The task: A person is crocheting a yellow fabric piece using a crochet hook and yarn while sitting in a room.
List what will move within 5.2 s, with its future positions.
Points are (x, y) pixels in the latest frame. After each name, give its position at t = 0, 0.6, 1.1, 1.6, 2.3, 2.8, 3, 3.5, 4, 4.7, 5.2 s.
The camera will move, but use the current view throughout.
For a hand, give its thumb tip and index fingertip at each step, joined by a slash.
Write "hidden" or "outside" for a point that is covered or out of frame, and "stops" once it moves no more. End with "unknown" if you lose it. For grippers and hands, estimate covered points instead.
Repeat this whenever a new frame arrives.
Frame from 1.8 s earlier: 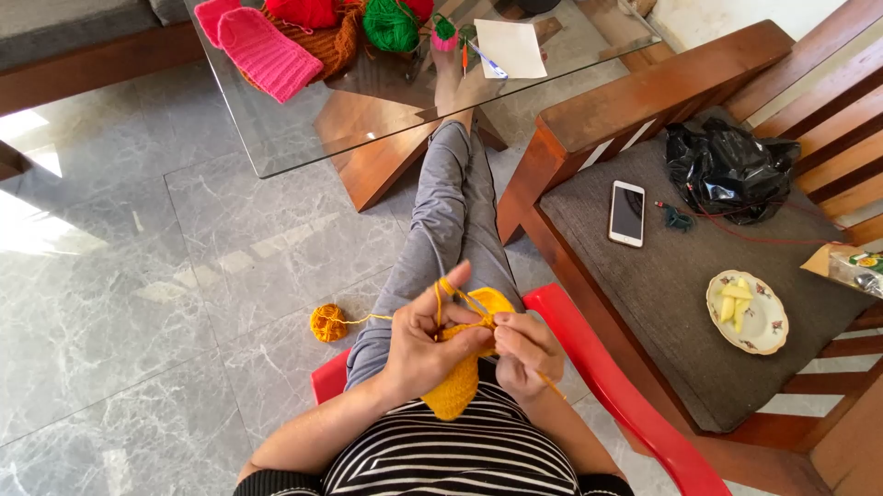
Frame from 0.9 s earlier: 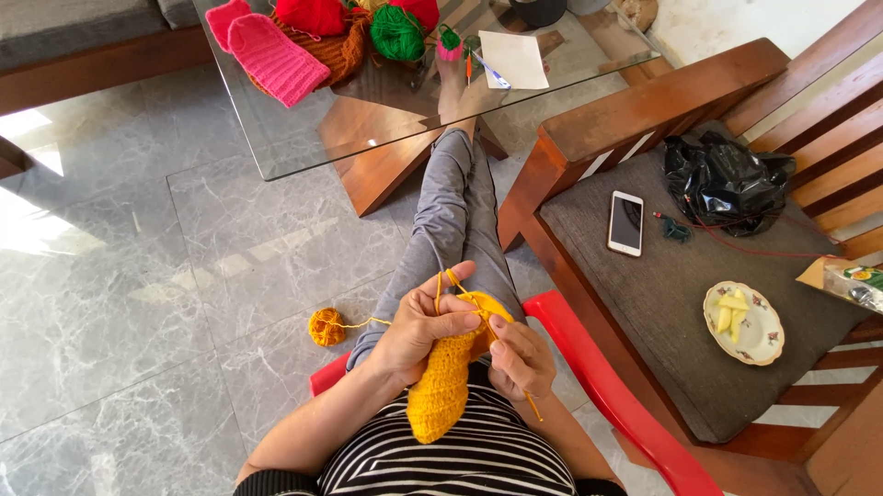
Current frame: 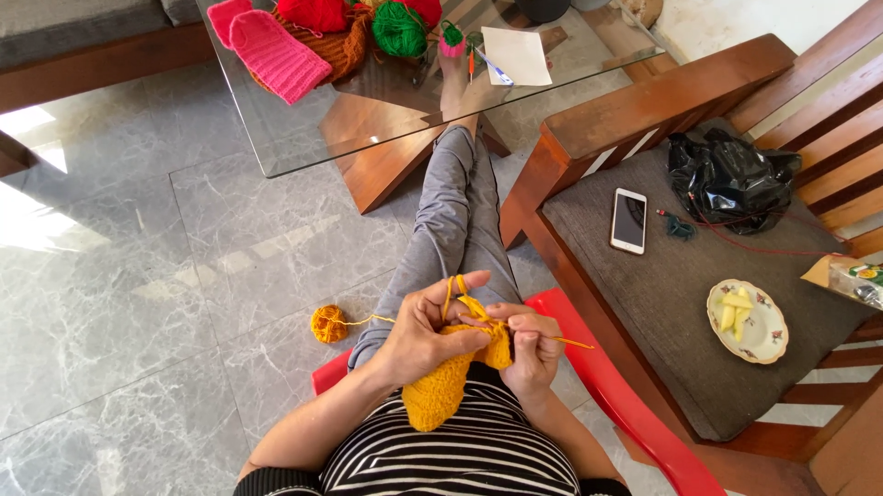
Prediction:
yellow crocheted fabric piece: (444, 372) (436, 368) (441, 366) (460, 360) (447, 367) (445, 368) (446, 372) (466, 347) (456, 372) (450, 371) (459, 368)
orange crochet hook: (535, 335) (542, 313) (549, 334) (523, 354) (534, 349) (551, 328) (538, 333) (541, 328) (518, 355) (525, 358) (521, 340)
left hand: (492, 345)/(490, 274) (479, 335)/(485, 281) (471, 330)/(478, 295) (479, 319)/(479, 285) (489, 335)/(485, 277) (474, 327)/(479, 298) (491, 334)/(492, 288) (501, 365)/(492, 265) (498, 341)/(484, 269) (490, 333)/(484, 272) (489, 331)/(482, 276)
right hand: (534, 330)/(518, 326) (555, 313)/(539, 314) (539, 327)/(525, 332) (504, 343)/(502, 336) (528, 350)/(514, 335) (554, 323)/(537, 327) (527, 325)/(517, 324) (523, 322)/(510, 318) (494, 337)/(495, 334) (498, 344)/(494, 338) (505, 330)/(499, 323)

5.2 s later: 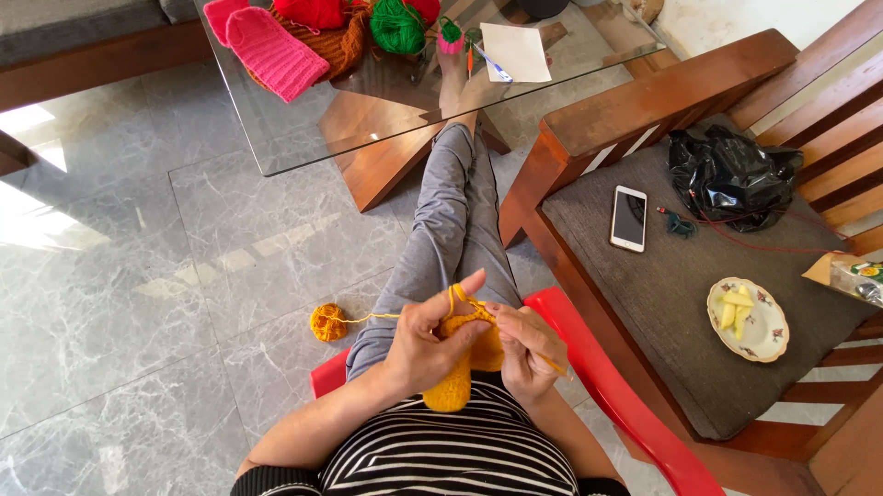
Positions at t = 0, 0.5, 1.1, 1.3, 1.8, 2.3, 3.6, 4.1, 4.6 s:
yellow crocheted fabric piece: (457, 366) (449, 366) (446, 373) (445, 374) (444, 375) (443, 371) (447, 366) (432, 374) (426, 380)
orange crochet hook: (519, 338) (508, 341) (513, 346) (512, 344) (508, 350) (511, 346) (539, 356) (522, 378) (540, 332)
left hand: (486, 329)/(480, 274) (482, 323)/(463, 253) (483, 332)/(463, 257) (485, 332)/(464, 255) (478, 327)/(463, 253) (480, 325)/(467, 252) (478, 330)/(483, 288) (457, 328)/(476, 313) (471, 351)/(482, 334)
right hand: (503, 328)/(497, 321) (490, 328)/(486, 321) (495, 337)/(490, 329) (501, 340)/(496, 328) (487, 336)/(485, 331) (497, 347)/(492, 335) (536, 357)/(527, 344) (497, 371)/(499, 360) (545, 330)/(522, 333)

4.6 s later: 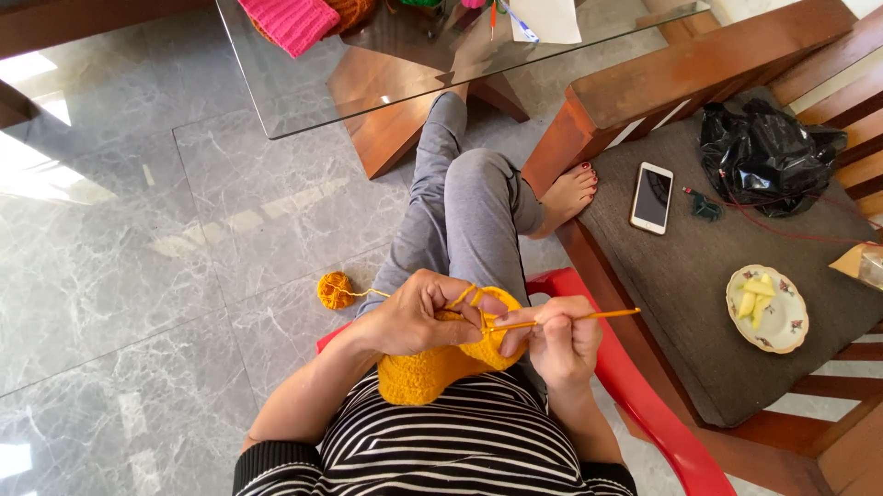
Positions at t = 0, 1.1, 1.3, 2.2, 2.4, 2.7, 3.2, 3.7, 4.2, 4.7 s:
yellow crocheted fabric piece: (439, 364) (437, 362) (438, 362) (474, 338) (490, 331) (483, 334) (488, 346) (492, 349) (474, 354) (463, 354)
orange crochet hook: (561, 320) (554, 330) (544, 307) (556, 305) (552, 298) (543, 304) (554, 313) (563, 314) (557, 330) (557, 356)
left hand: (487, 336)/(500, 319) (472, 333)/(498, 304) (477, 336)/(500, 304) (433, 260)/(429, 268) (439, 343)/(402, 336) (492, 389)/(483, 230) (501, 329)/(479, 227) (495, 322)/(502, 267) (485, 319)/(502, 270) (475, 322)/(500, 280)
right hand: (567, 318)/(542, 319) (548, 326)/(529, 326) (549, 305)/(532, 313) (567, 297)/(555, 303) (566, 291)/(552, 294) (553, 298)/(537, 302) (559, 307)/(539, 310) (573, 311)/(553, 310) (559, 332)/(542, 327) (540, 361)/(525, 355)

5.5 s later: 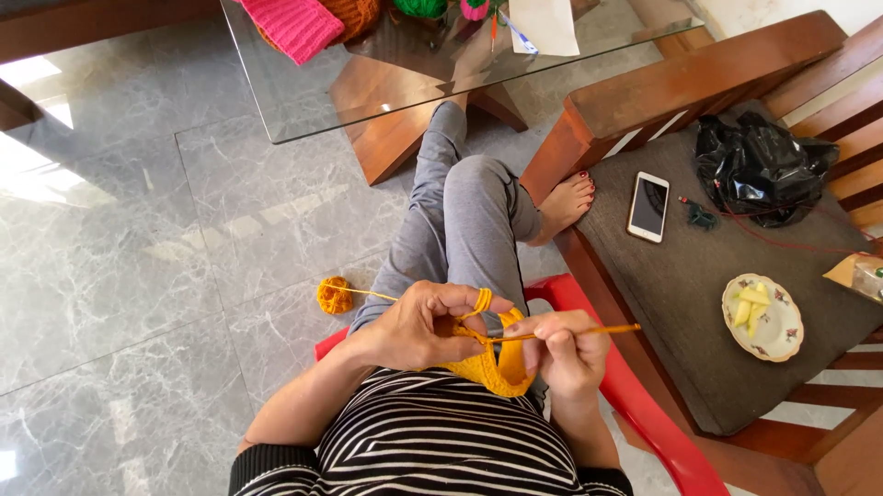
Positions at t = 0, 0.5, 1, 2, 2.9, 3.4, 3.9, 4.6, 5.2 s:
yellow crocheted fabric piece: (486, 366) (474, 358) (471, 358) (457, 369) (484, 362) (476, 368) (466, 364) (453, 369) (454, 371)
orange crochet hook: (563, 333) (550, 341) (556, 313) (551, 325) (544, 308) (570, 317) (557, 331) (534, 358) (562, 317)
left hand: (486, 349)/(512, 308) (500, 349)/(504, 266) (502, 331)/(512, 271) (471, 350)/(511, 308) (490, 339)/(478, 224) (496, 348)/(483, 225) (494, 338)/(478, 234) (494, 332)/(466, 232) (487, 357)/(479, 232)
right hand: (559, 332)/(540, 331) (533, 334)/(520, 326) (564, 310)/(544, 311) (563, 326)/(539, 328) (549, 305)/(534, 310) (574, 315)/(554, 318) (541, 325)/(526, 320) (505, 339)/(503, 331) (576, 314)/(554, 317)

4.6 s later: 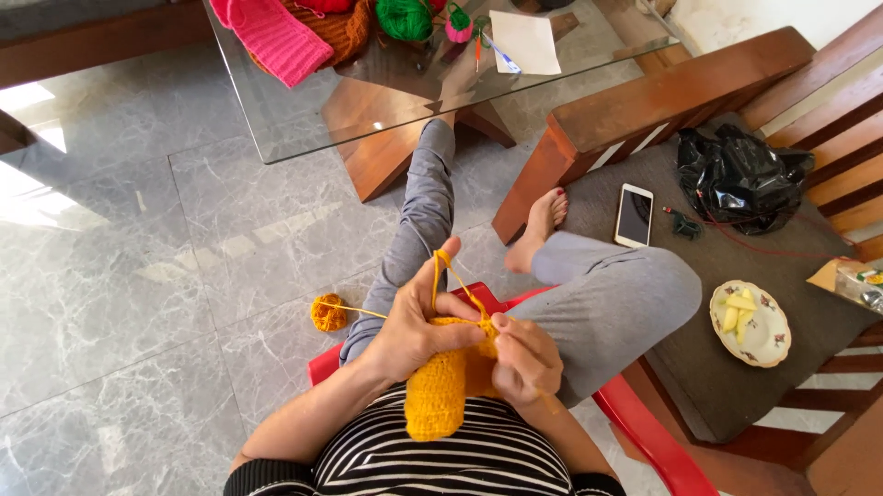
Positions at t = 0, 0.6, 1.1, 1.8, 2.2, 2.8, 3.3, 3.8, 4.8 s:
orange crochet hook: (524, 365) (550, 324) (529, 335) (554, 318) (553, 343) (527, 370) (506, 353) (543, 353) (526, 341)
left hand: (484, 340)/(455, 243) (478, 365)/(467, 242) (489, 358)/(471, 247) (482, 344)/(488, 266) (473, 340)/(480, 262) (487, 352)/(481, 256) (490, 337)/(469, 252) (478, 333)/(472, 254) (484, 337)/(482, 270)
right hand: (495, 347)/(493, 339) (564, 321)/(543, 325) (513, 332)/(500, 334) (560, 316)/(546, 316) (538, 336)/(527, 335) (503, 363)/(501, 349) (492, 349)/(489, 342) (544, 355)/(527, 342) (507, 330)/(502, 322)

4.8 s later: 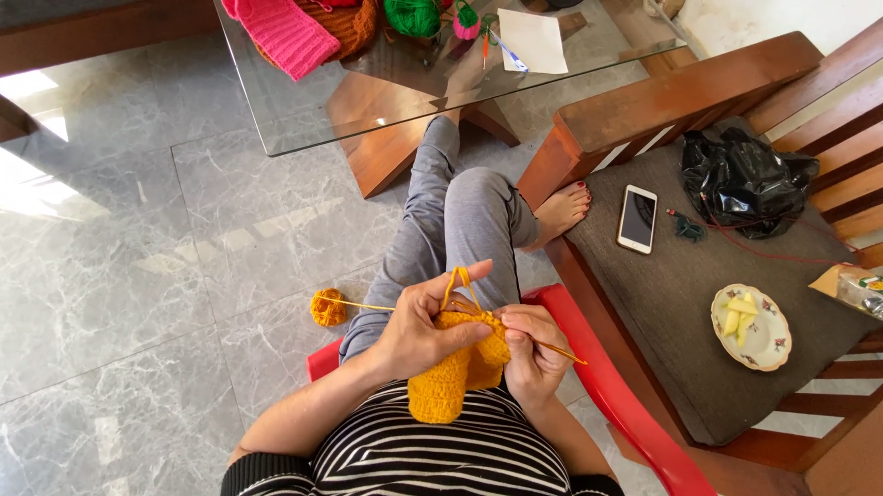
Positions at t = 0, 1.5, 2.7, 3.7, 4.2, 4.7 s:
yellow crocheted fabric piece: (453, 369) (490, 246) (428, 262) (361, 326) (404, 337) (429, 301)
orange crochet hook: (531, 339) hidden (526, 269) hidden hidden hidden
left hand: (489, 334)/(488, 267) (430, 221)/(415, 234) (400, 236)/(392, 243) (320, 312)/(318, 315) (354, 335)/(346, 357) (371, 305)/(368, 317)
right hand: (512, 328)/(507, 320) (539, 190)/(561, 204) (474, 231)/(479, 210) (396, 285)/(394, 263) (425, 307)/(377, 292) outside/(287, 435)

